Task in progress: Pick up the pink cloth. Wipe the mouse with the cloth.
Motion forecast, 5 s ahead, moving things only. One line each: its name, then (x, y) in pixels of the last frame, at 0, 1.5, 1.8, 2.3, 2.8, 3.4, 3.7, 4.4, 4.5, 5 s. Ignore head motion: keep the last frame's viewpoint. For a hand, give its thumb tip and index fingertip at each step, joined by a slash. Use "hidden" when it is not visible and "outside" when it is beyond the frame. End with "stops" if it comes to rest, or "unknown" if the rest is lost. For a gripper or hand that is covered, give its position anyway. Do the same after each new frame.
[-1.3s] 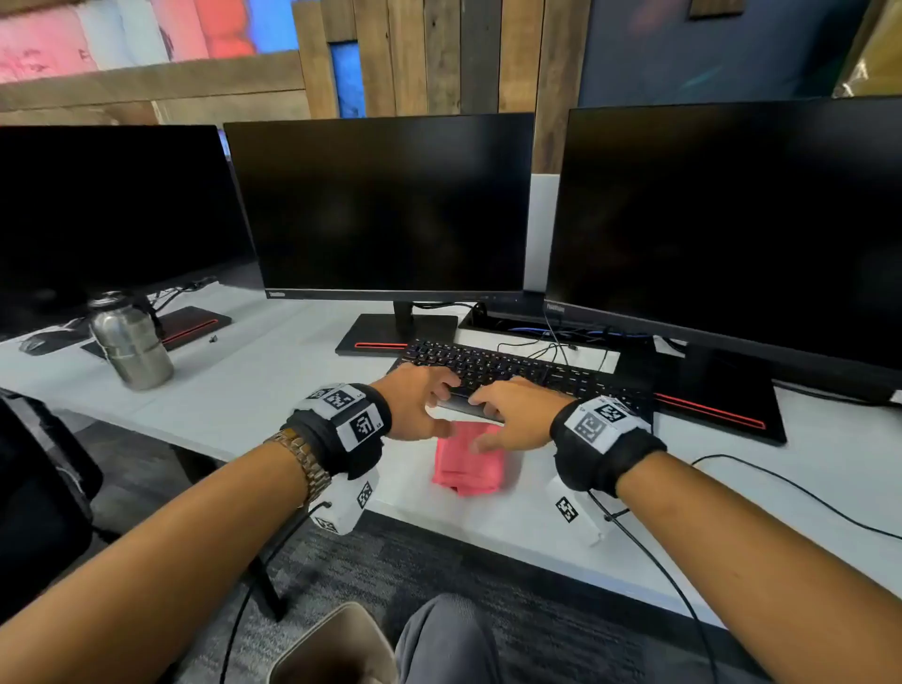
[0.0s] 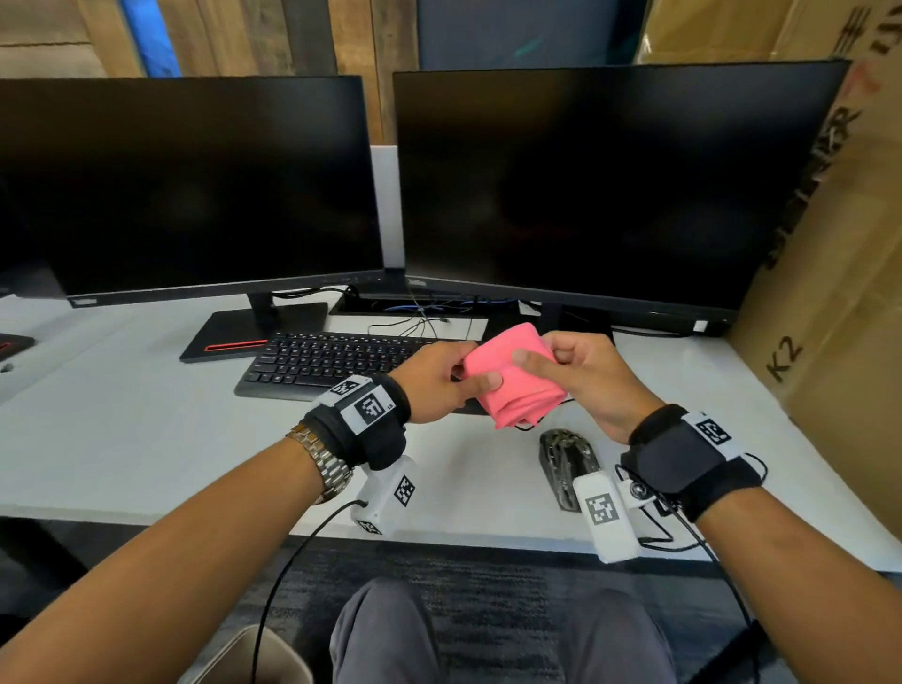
pink cloth: (514, 377) (647, 394) (699, 347) (663, 404) (660, 445) (718, 497) (698, 491) (625, 471) (630, 466) (645, 460)
camouflage wired mouse: (568, 465) (568, 465) (577, 476) (587, 462) (582, 454) (609, 502) (606, 502) (565, 492) (569, 490) (577, 487)
left hand: (509, 381)/(491, 379) (539, 498)/(592, 409) (549, 470)/(618, 428) (582, 488)/(585, 417) (610, 486)/(554, 423) (585, 553)/(591, 450) (580, 543)/(593, 456) (567, 548)/(580, 418) (567, 543)/(580, 417) (579, 539)/(596, 418)
right hand: (522, 360)/(520, 360) (619, 396)/(639, 382) (662, 347)/(690, 334) (624, 414)/(647, 393) (620, 448)/(648, 428) (668, 473)/(690, 461) (657, 465)/(672, 462) (597, 448)/(592, 442) (600, 446)/(597, 439) (614, 450)/(611, 438)

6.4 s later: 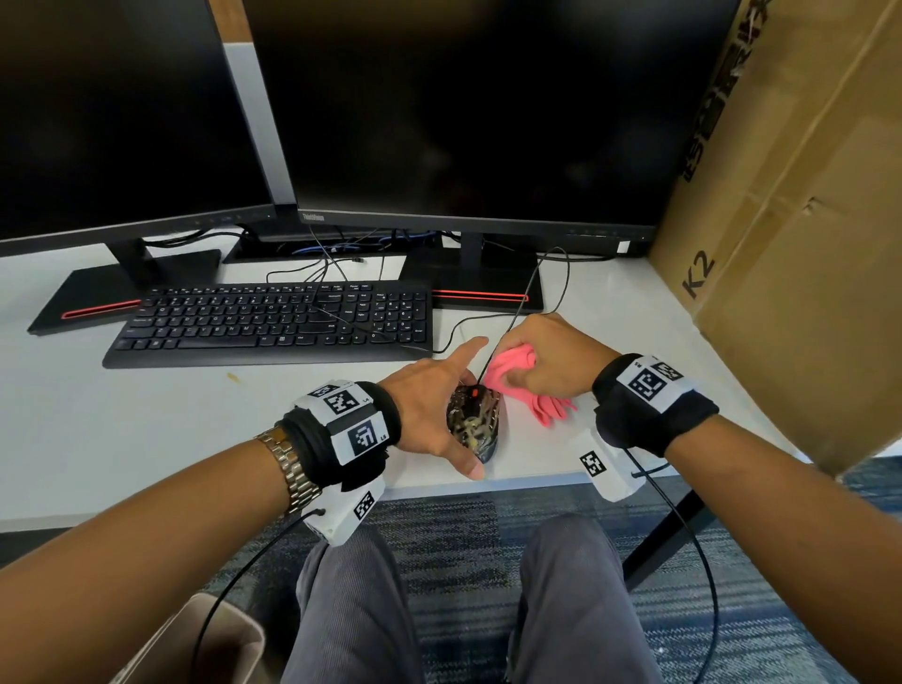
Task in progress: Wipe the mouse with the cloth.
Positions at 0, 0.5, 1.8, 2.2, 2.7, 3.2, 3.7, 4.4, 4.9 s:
pink cloth: (524, 385) (526, 392) (521, 391) (523, 396) (525, 399) (519, 395) (520, 401) (523, 403) (515, 411)
left hand: (482, 477)/(484, 340) (483, 477)/(485, 343) (484, 479)/(481, 348) (486, 479)/(483, 349) (485, 478)/(482, 348) (484, 478)/(483, 348) (485, 480)/(483, 352) (485, 478)/(482, 359) (483, 475)/(483, 364)
right hand: (505, 375)/(493, 367) (509, 383)/(495, 380) (506, 378)/(489, 378) (504, 384)/(483, 383) (506, 388)/(485, 389) (502, 384)/(479, 387) (501, 392)/(478, 390) (507, 393)/(485, 390) (503, 404)/(481, 399)

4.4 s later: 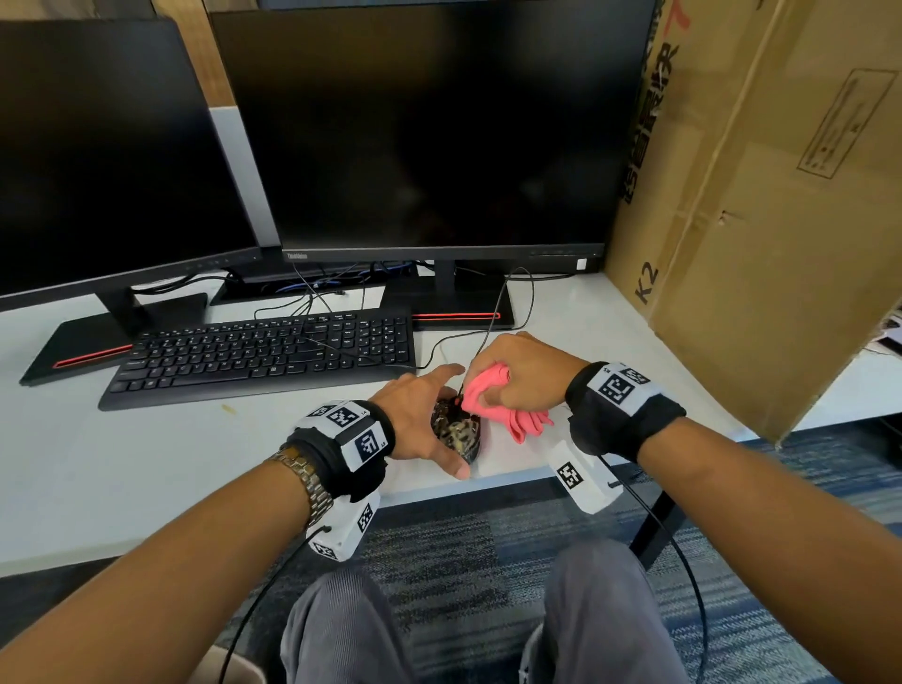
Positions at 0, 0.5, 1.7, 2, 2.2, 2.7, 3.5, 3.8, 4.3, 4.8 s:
pink cloth: (500, 405) (494, 412) (492, 416) (482, 406) (485, 414) (505, 426) (493, 408) (493, 421) (499, 419) (510, 435)
right hand: (485, 397)/(466, 397) (482, 408)/(463, 405) (477, 407)/(457, 407) (465, 399)/(447, 401) (464, 410)/(446, 409) (481, 419)/(461, 410) (474, 398)/(462, 393) (471, 411)/(455, 406) (477, 407)/(461, 398) (483, 424)/(467, 410)

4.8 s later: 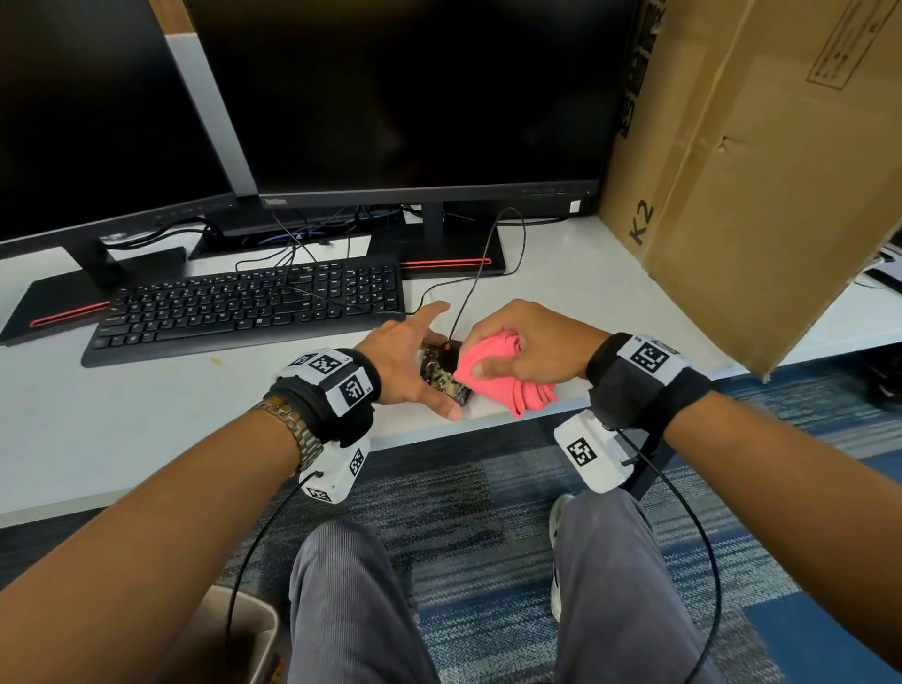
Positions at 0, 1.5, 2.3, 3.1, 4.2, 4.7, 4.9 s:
pink cloth: (502, 375) (494, 372) (497, 338) (496, 373) (493, 366) (493, 387) (488, 364)
right hand: (475, 365)/(458, 353) (470, 361)/(459, 352) (472, 328)/(467, 326) (466, 363)/(454, 356) (467, 359)/(454, 352) (465, 376)/(452, 367) (463, 355)/(452, 347)

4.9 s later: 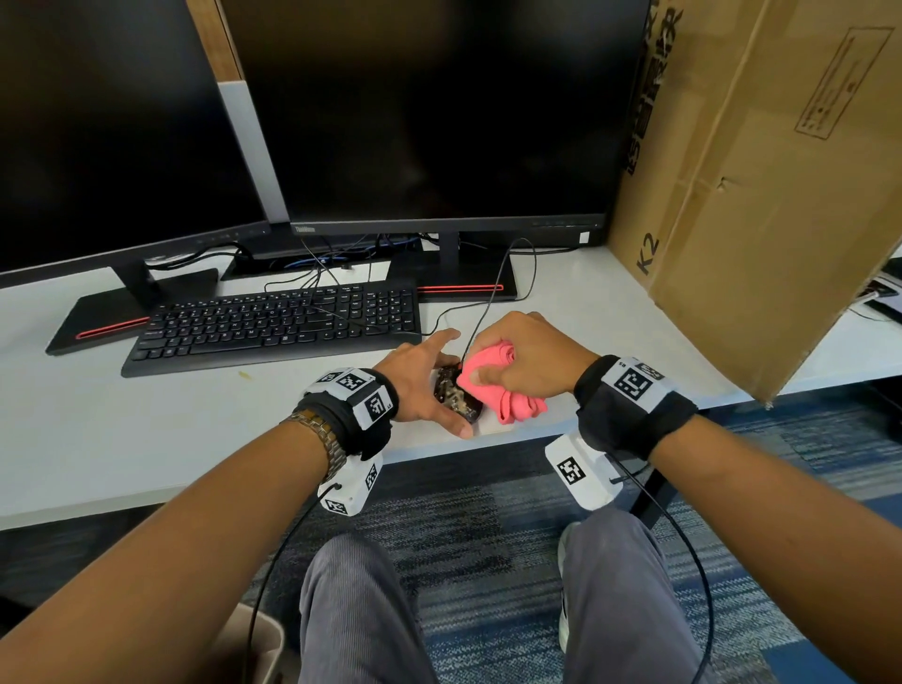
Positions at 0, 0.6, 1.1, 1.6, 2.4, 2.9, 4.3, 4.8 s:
pink cloth: (499, 384) (497, 379) (496, 392) (499, 412) (504, 402) (502, 372) (408, 340) (401, 332)
left hand: (472, 434)/(454, 333) (474, 436)/(457, 336) (468, 439)/(456, 338) (458, 437)/(451, 340) (454, 437)/(453, 340) (467, 420)/(458, 333) (422, 342)/(414, 324) (412, 337)/(409, 316)
right hand: (475, 374)/(465, 367) (473, 370)/(465, 362) (471, 385)/(460, 377) (470, 407)/(458, 399) (477, 395)/(462, 379) (483, 346)/(472, 330) (429, 361)/(436, 346) (437, 354)/(450, 325)

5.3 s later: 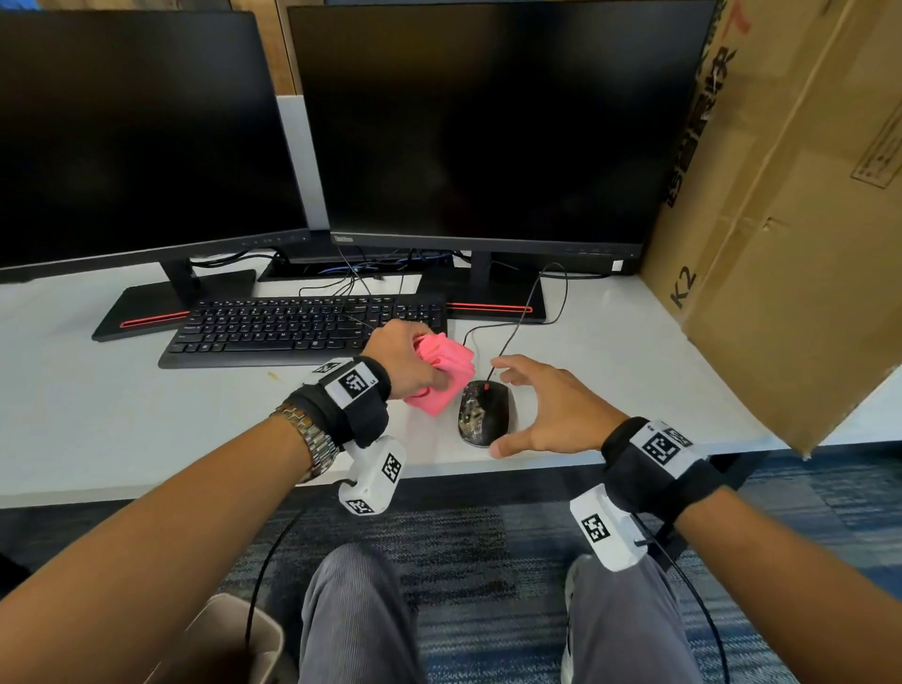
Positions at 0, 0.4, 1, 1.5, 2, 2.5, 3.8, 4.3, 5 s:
pink cloth: (441, 372) (445, 357) (446, 350) (452, 344) (457, 354) (464, 363) (461, 368) stops
left hand: (445, 383)/(439, 366) (444, 362)/(439, 354) (453, 359)/(447, 362) (464, 372)/(450, 362) (466, 363)/(452, 356) (469, 375)/(458, 367) (459, 373)/(453, 368) (459, 379)/(454, 379) (454, 382)/(451, 381)
right hand: (490, 453)/(494, 364) (483, 459)/(496, 343) (486, 456)/(496, 352) (487, 456)/(495, 357) (488, 457)/(493, 364) (489, 459)/(491, 372) stops

